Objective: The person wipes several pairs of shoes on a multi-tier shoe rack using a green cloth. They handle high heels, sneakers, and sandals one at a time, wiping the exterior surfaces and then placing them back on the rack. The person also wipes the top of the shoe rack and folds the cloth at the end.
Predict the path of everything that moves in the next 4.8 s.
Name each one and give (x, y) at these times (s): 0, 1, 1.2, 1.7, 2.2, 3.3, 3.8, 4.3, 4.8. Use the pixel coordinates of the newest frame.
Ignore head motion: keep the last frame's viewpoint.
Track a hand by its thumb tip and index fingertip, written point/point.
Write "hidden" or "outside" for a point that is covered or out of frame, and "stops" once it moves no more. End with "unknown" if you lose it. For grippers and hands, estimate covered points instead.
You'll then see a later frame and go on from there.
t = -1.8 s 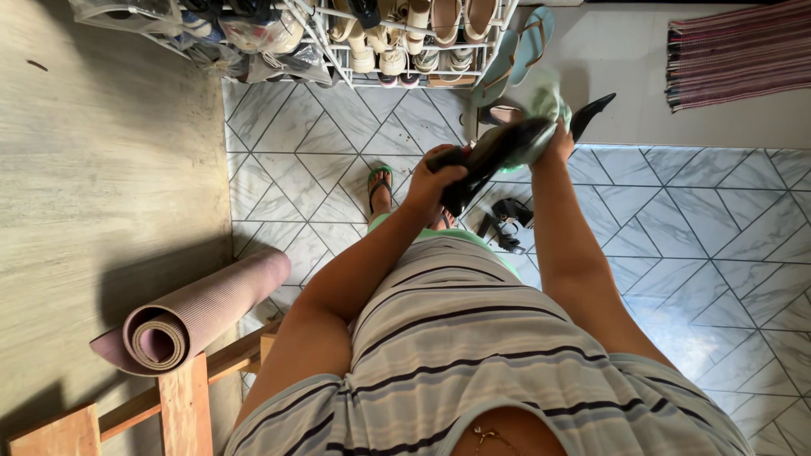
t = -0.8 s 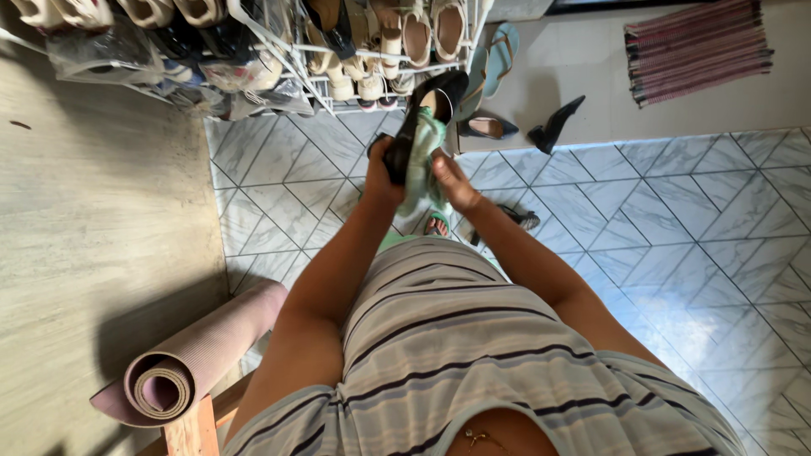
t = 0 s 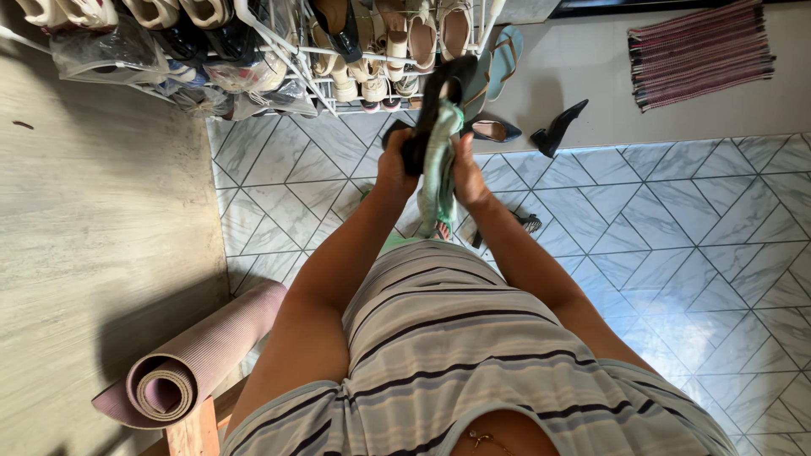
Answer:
green cloth: (438, 158) (508, 152) (478, 143) (442, 151) (462, 188) (503, 174) (435, 189) (449, 150) (427, 147)
glossy black block-heel pump: (435, 111) (440, 104) (466, 112) (462, 110) (439, 160) (465, 171) (449, 103) (428, 133) (404, 105)
left hand: (407, 132)/(416, 132) (399, 124)/(411, 124) (436, 129)/(433, 119) (451, 147)/(433, 123) (465, 167)/(437, 139) (449, 151)/(446, 144) (413, 108)/(420, 112) (395, 117)/(408, 131) (359, 101)/(378, 111)
right hand: (469, 139)/(435, 133) (525, 139)/(516, 130) (472, 156)/(466, 131) (468, 164)/(466, 137) (456, 151)/(447, 138) (550, 130)/(526, 127) (463, 152)/(449, 161) (428, 168)/(439, 138) (419, 129)/(421, 119)

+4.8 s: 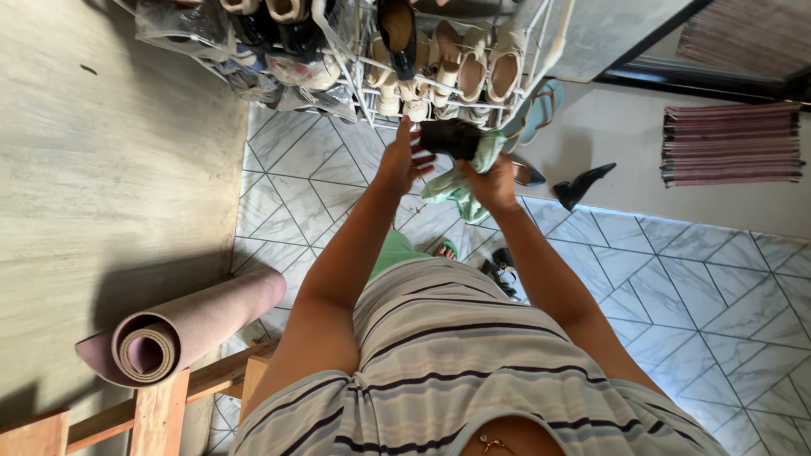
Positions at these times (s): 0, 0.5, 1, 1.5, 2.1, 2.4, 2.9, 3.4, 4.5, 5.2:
green cloth: (464, 180) (454, 160) (437, 129) (421, 129) (414, 121) (375, 62) (355, 58) (344, 40) (456, 202) (412, 192)
glossy black block-heel pump: (450, 137) (452, 94) (440, 55) (424, 54) (403, 48) outside outside outside (342, 41) (327, 34)
glossy black block-heel pump: (398, 33) (398, 33) (381, 34) outside outside outside outside outside stops
left hand: (406, 123)/(421, 134) (419, 106)/(397, 67) (393, 82)/(379, 63) outside outside outside outside outside (388, 110)/(403, 97) (378, 96)/(379, 85)
right hand: (460, 161)/(463, 152) (460, 132)/(466, 123) (449, 102)/(458, 95) (433, 101)/(442, 97) (415, 99)/(423, 95) (368, 53)/(380, 38) (348, 39)/(354, 25) (326, 37)/(334, 16) (458, 211)/(471, 197) (419, 197)/(422, 184)

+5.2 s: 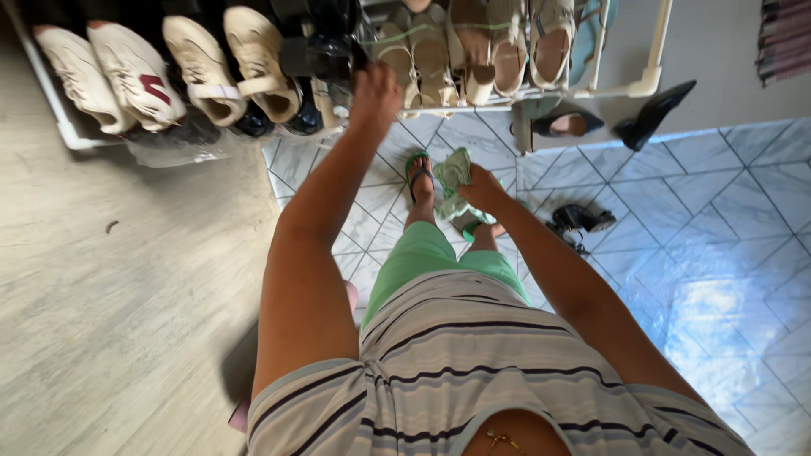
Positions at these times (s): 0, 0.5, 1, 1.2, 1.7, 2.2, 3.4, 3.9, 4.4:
green cloth: (452, 184) (451, 175) (486, 152) (542, 184) (573, 247) (537, 290) (626, 215) (635, 182) (722, 180)
glossy black block-heel pump: (323, 57) (406, 118) stops
black pointed-toe heel: (568, 123) (568, 123) (568, 123) (568, 123) (568, 123) (568, 123) (579, 253) (584, 197) (582, 175)
left hand: (392, 93)/(390, 80) (385, 21)/outside (482, 183)/(483, 153) (500, 188)/(508, 175) (566, 222)/(578, 208) (502, 214)/(524, 199) (583, 297)/(575, 289) (580, 199)/(560, 180) (578, 204)/(586, 189)
right hand: (461, 188)/(460, 172) (459, 179)/(458, 161) (479, 179)/(481, 161) (512, 210)/(517, 188) (565, 282)/(563, 270) (543, 306)/(539, 300) (634, 242)/(622, 228) (670, 191)/(661, 186) (773, 195)/(762, 178)

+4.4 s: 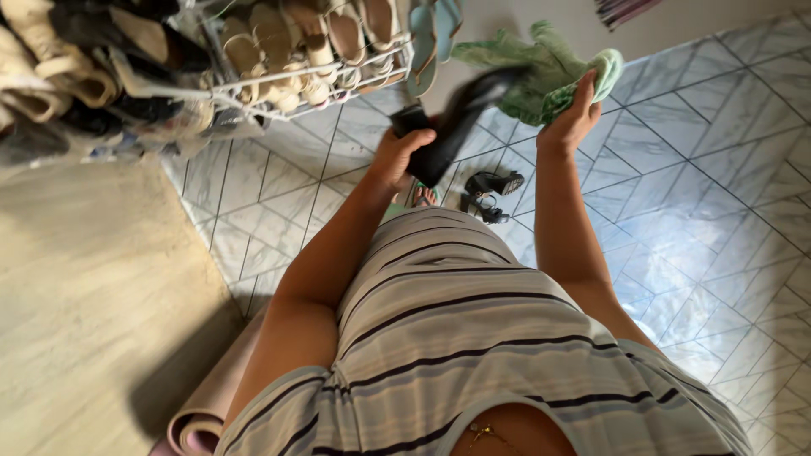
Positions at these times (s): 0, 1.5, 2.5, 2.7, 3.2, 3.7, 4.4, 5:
green cloth: (551, 79) (498, 78) (472, 122) (486, 110) (539, 115) (502, 155) (542, 164) (512, 144)
black pointed-toe heel: (454, 124) (473, 72) (464, 43) (464, 45) (494, 74) (509, 73) (516, 116) (495, 105)
left hand: (427, 135)/(434, 121) (435, 105)/(440, 101) (422, 73)/(444, 75) (421, 78)/(441, 78) (453, 99)/(460, 84) (458, 71)/(471, 70) (466, 116)/(489, 91) (447, 75)/(460, 78)
right hand: (591, 75)/(583, 67) (532, 47)/(494, 38) (441, 139)/(446, 121) (463, 145)/(465, 122) (513, 131)/(528, 101) (506, 156)/(515, 135) (480, 153)/(492, 138) (488, 144)/(511, 131)

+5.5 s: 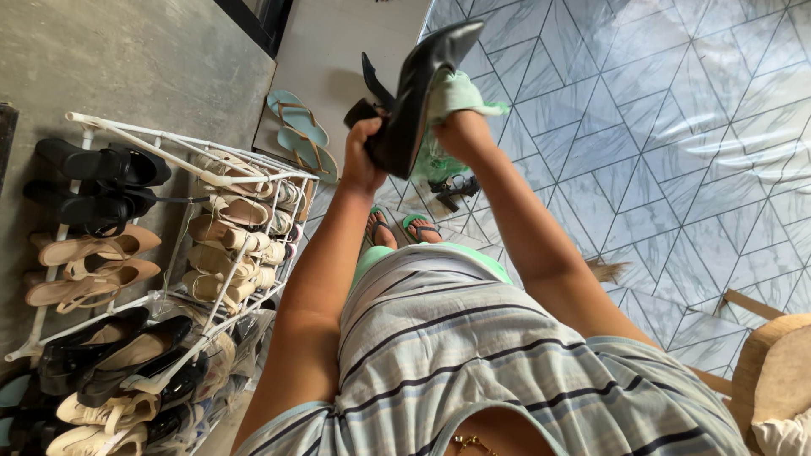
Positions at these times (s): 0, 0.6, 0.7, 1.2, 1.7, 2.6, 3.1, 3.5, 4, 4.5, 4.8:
green cloth: (456, 108) (445, 96) (447, 86) (442, 94) (446, 148) (470, 88) (451, 67) (397, 67) (410, 172) (332, 210) (321, 184)
black pointed-toe heel: (421, 91) (409, 95) (422, 91) (415, 91) (395, 73) (405, 91) (448, 114) (446, 69) (356, 160) (230, 186) (154, 151)
left hand: (372, 121)/(385, 116) (376, 119)/(389, 113) (387, 124)/(397, 112) (379, 121)/(395, 112) (386, 106)/(372, 86) (408, 127)/(389, 101) (448, 144)/(441, 115) (454, 102)/(422, 84) (363, 154)/(334, 150) (264, 182)/(219, 201) (187, 152)/(137, 156)
right hand: (437, 127)/(442, 124) (410, 129)/(402, 117) (408, 120)/(402, 112) (418, 112)/(417, 99) (462, 135)/(455, 113) (467, 129)/(451, 117) (479, 74)/(471, 55) (452, 52)/(422, 59) (380, 129)/(380, 148) (294, 171)/(290, 195) (300, 157)/(301, 171)

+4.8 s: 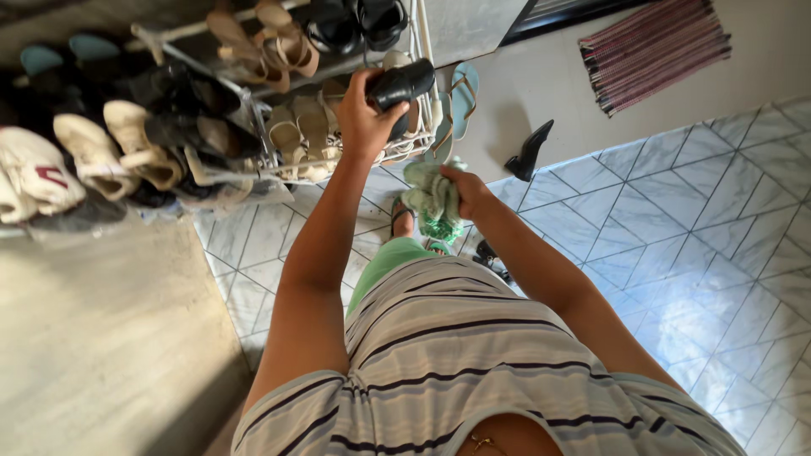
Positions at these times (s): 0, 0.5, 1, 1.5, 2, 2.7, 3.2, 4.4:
green cloth: (433, 196) (457, 158) (437, 111) (466, 171) (498, 258) (512, 334) (510, 339) (568, 293)
black pointed-toe heel: (400, 86) (419, 50) (426, 55) (310, 155) stops
black pointed-toe heel: (530, 151) (530, 151) (530, 151) (530, 151) (530, 151) (530, 151) (490, 267) (550, 288)
left hand: (408, 103)/(381, 72) (415, 59)/(394, 19) (418, 60)/(403, 13) (435, 126)/(416, 98) (491, 244)/(496, 223) (491, 298)/(510, 279) (479, 279)/(478, 271) (524, 281)/(519, 276)
right hand: (442, 166)/(430, 174) (437, 130)/(456, 136) (420, 119)/(441, 118) (485, 168)/(490, 155) (505, 274)/(518, 272) (509, 351)/(502, 343) (510, 357)/(505, 351) (534, 303)/(537, 294)

